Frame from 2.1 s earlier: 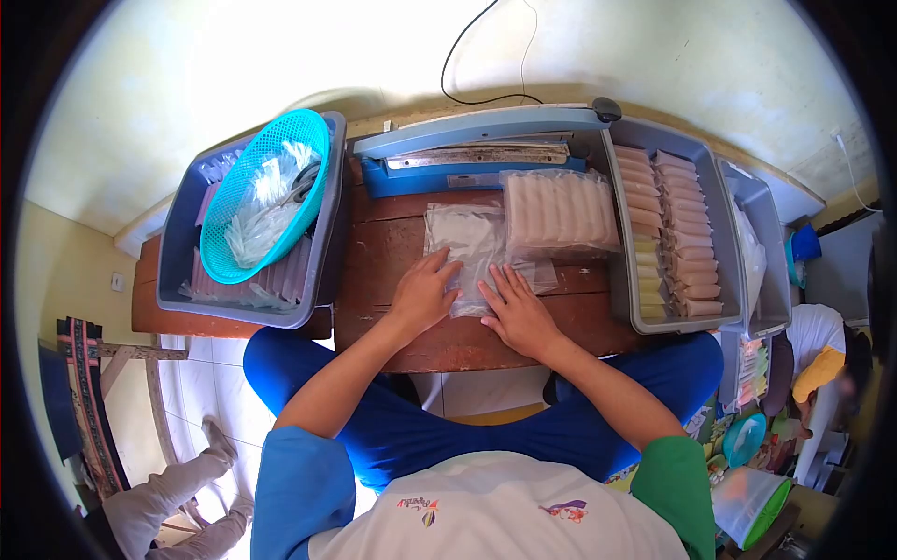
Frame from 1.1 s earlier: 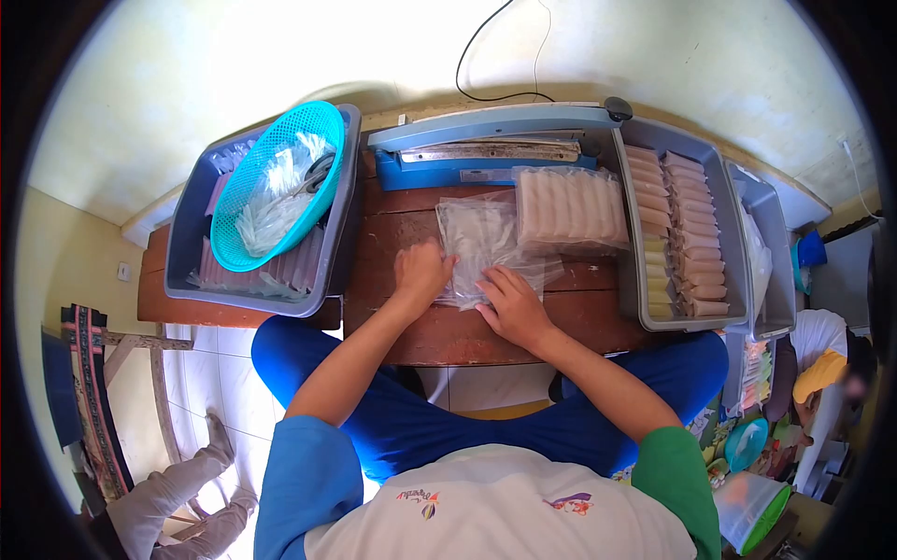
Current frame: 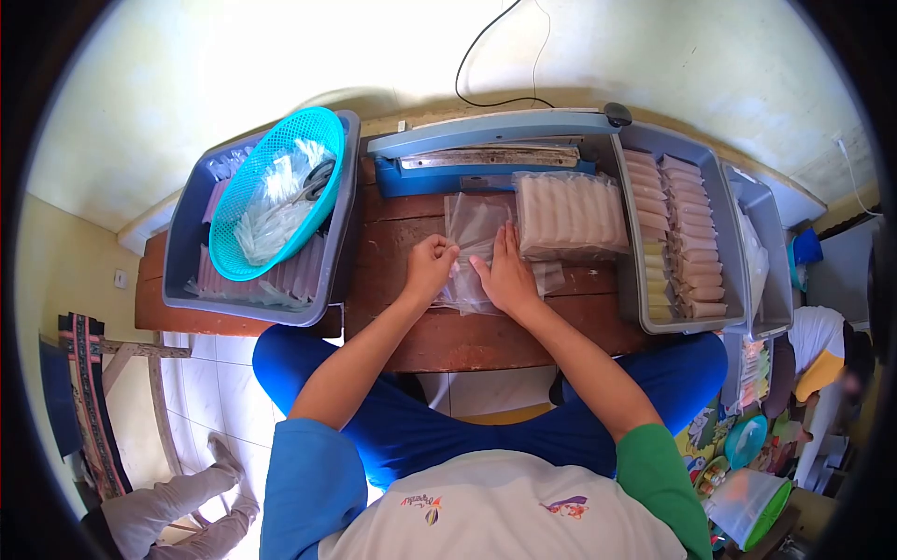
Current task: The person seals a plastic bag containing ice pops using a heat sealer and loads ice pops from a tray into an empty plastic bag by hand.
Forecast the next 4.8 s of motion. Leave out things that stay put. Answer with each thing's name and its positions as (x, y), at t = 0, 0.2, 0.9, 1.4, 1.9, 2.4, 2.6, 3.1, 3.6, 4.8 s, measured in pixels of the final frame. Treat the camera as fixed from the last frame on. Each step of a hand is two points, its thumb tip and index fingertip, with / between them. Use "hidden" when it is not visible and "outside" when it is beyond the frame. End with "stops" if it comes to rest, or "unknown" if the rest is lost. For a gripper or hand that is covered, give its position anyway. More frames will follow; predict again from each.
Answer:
clear plastic bag: (476, 252) (474, 252) (456, 250) (453, 254) (455, 259) (461, 254) (468, 230) (475, 282) (478, 277) (473, 284)
stack of clear plastic bags: (488, 245) (479, 243) (447, 239) (444, 237) stops
left hand: (457, 247)/(455, 250) (449, 243)/(448, 247) (418, 250)/(398, 231) (426, 250)/(393, 215) (428, 223)/(418, 208) (441, 234)/(440, 225) (427, 233)/(416, 233) (425, 299)/(429, 300) (437, 298)/(433, 294) (466, 269)/(459, 258)
right hand: (474, 258)/(505, 227) (476, 253)/(507, 225) (479, 264)/(500, 230) (496, 261)/(488, 252) (487, 219)/(464, 217) (521, 244)/(497, 233) (519, 266)/(500, 261) (506, 323)/(497, 318) (518, 313)/(512, 304) (525, 283)/(527, 281)

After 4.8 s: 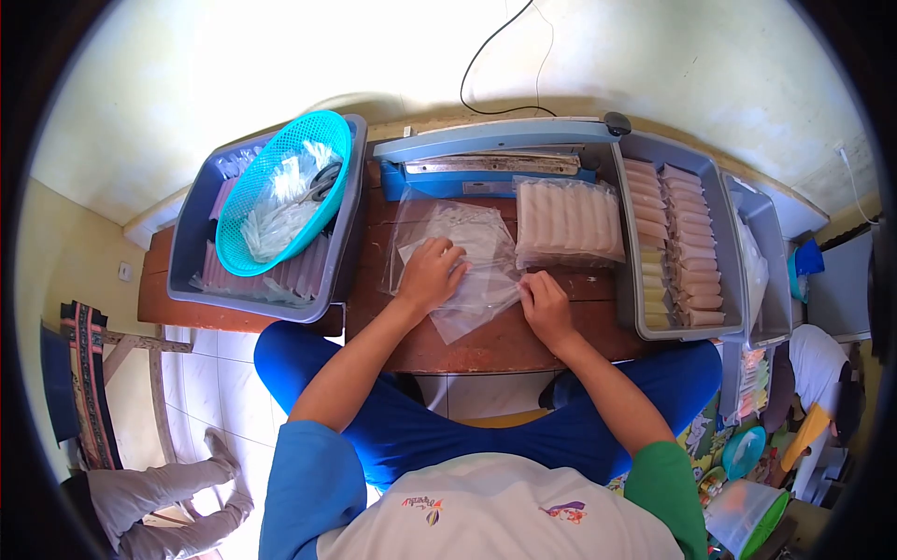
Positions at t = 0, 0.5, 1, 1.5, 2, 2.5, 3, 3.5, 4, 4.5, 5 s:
clear plastic bag: (472, 287) (465, 273) stops
pale yellow ice pop: (656, 321) (656, 321) (656, 321) (656, 321) (656, 321) (656, 321) (656, 321) hidden hidden hidden (696, 270)
left hand: (466, 273)/(460, 261) (499, 248)/(507, 226) (504, 246)/(511, 221) (497, 238)/(498, 211) (451, 305)/(466, 277) (511, 313)/(506, 303) (642, 296)/(643, 287) (643, 305)/(642, 304) (638, 317)/(638, 315) (641, 314)/(639, 313) (680, 300)/(670, 280)
right hand: (524, 288)/(525, 285) (515, 292)/(516, 285) (521, 301)/(521, 295) (526, 294)/(529, 290) (527, 291)/(533, 290) (541, 303)/(546, 294) (669, 292)/(665, 287) (666, 317)/(659, 313) (661, 320)/(658, 320) (663, 318)/(659, 314) (688, 277)/(690, 254)

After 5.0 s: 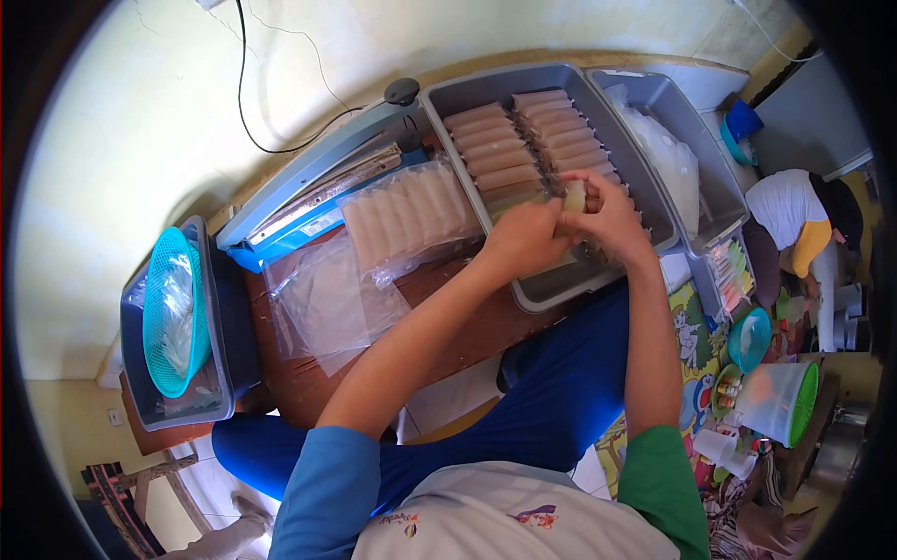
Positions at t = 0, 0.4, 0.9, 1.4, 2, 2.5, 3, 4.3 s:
pale yellow ice pop: (573, 204) (523, 197) (430, 282) (367, 351) (380, 337) (376, 347) (347, 359) (300, 316)
left hand: (570, 247)/(551, 228) (539, 219)/(533, 200) (423, 290)/(427, 260) (342, 370)/(332, 353) (341, 358)/(337, 354) (320, 348)/(324, 337) (320, 350)/(322, 342) (314, 351)/(312, 338)
right hand: (563, 219)/(560, 188) (545, 229)/(541, 199) (461, 318)/(443, 272) (396, 370)/(389, 361) (399, 350)/(392, 340) (399, 369)/(392, 359) (361, 380)/(351, 368) (324, 344)/(331, 338)

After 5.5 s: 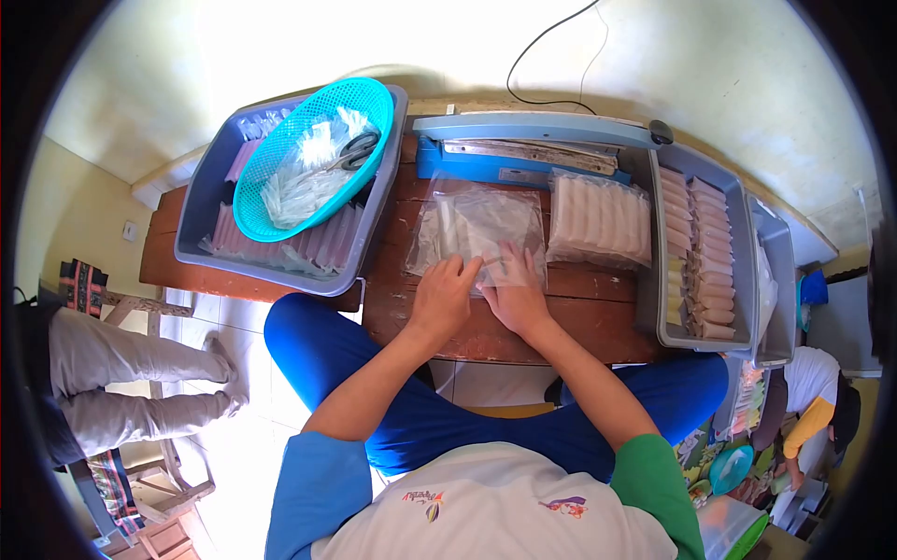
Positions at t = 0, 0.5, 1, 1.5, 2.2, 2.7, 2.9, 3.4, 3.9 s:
clear plastic bag: (484, 245) (495, 266) stops
pale yellow ice pop: (673, 316) (673, 316) (673, 316) hidden hidden (693, 296) (695, 286) stops
left hand: (465, 286)/(479, 262) (478, 315)/(492, 295) (630, 322)/(635, 303) (669, 293)/(667, 293) (657, 304)/(655, 300) (691, 292)/(695, 278) (700, 285)/(704, 268) (701, 277)/(698, 270) (701, 274)/(694, 269)
right hand: (482, 284)/(486, 251) (502, 314)/(505, 281) (643, 321)/(646, 322) (670, 319)/(663, 307) (669, 314)/(663, 313) (689, 301)/(689, 295) (694, 295)/(695, 289) (695, 293)/(693, 284) (691, 284)/(692, 280)

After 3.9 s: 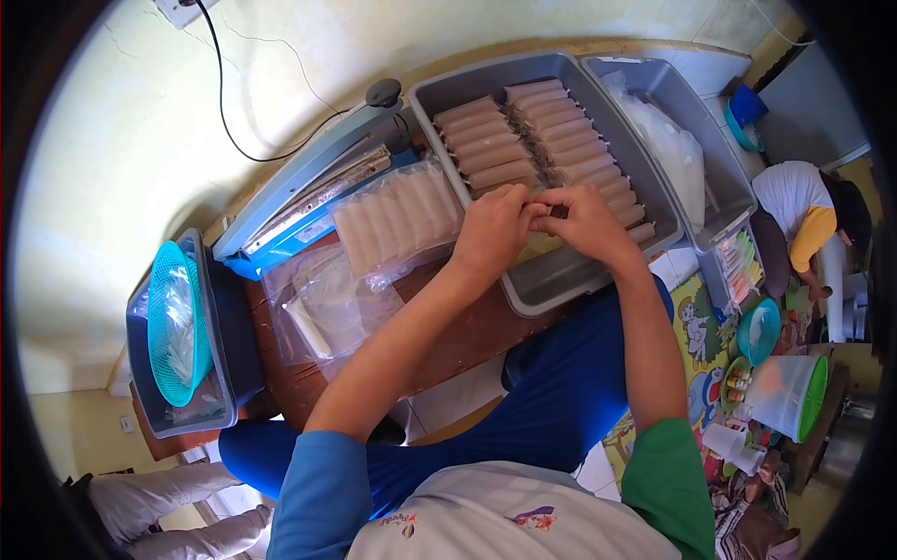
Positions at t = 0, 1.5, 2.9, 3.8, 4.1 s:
pale yellow ice pop: (541, 224) (547, 222) (365, 333) (407, 377) (393, 375)
left hand: (537, 206)/(525, 205) (557, 240)/(535, 221) (339, 329)/(356, 318) (356, 376)/(343, 358) (345, 370)/(341, 359)
right hand: (531, 225)/(535, 217) (550, 202)/(543, 200) (381, 319)/(375, 312) (429, 387)/(423, 372) (410, 388)/(410, 372)

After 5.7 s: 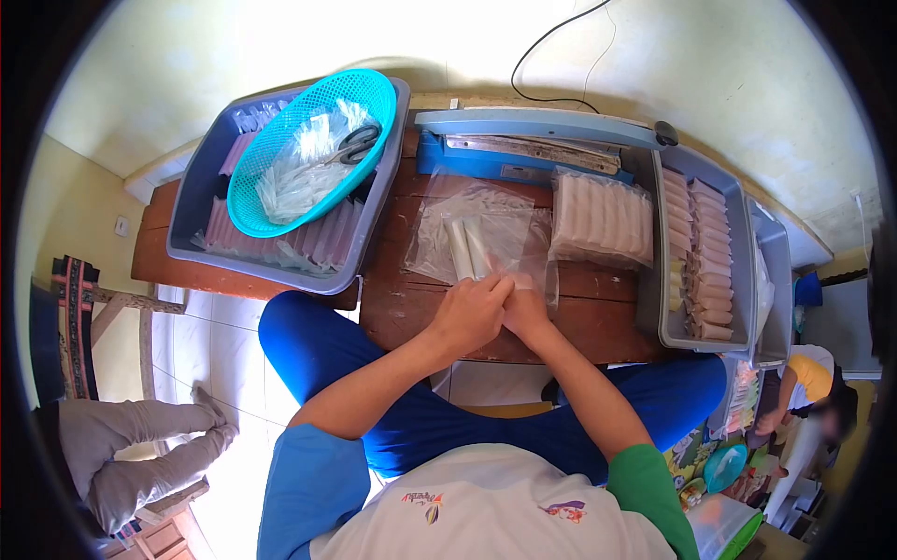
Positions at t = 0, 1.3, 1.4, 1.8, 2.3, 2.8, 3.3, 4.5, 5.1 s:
pale yellow ice pop: (674, 304) (674, 304) (674, 304) (674, 304) (680, 299) (685, 294) (690, 289) (671, 257) (633, 249)
left hand: (498, 302)/(504, 293) (543, 337)/(557, 329) (572, 338)/(584, 328) (683, 302)/(691, 294) (666, 292)/(668, 292) (668, 292)/(665, 291) (691, 278)/(695, 267) (657, 229)/(653, 223) (594, 248)/(589, 238)
right hand: (490, 292)/(488, 253) (572, 340)/(577, 319) (601, 336)/(604, 319) (693, 292)/(690, 285) (676, 301)/(667, 297) (675, 303)/(670, 303) (684, 296)/(686, 290) (680, 278)/(676, 259) (630, 273)/(617, 254)

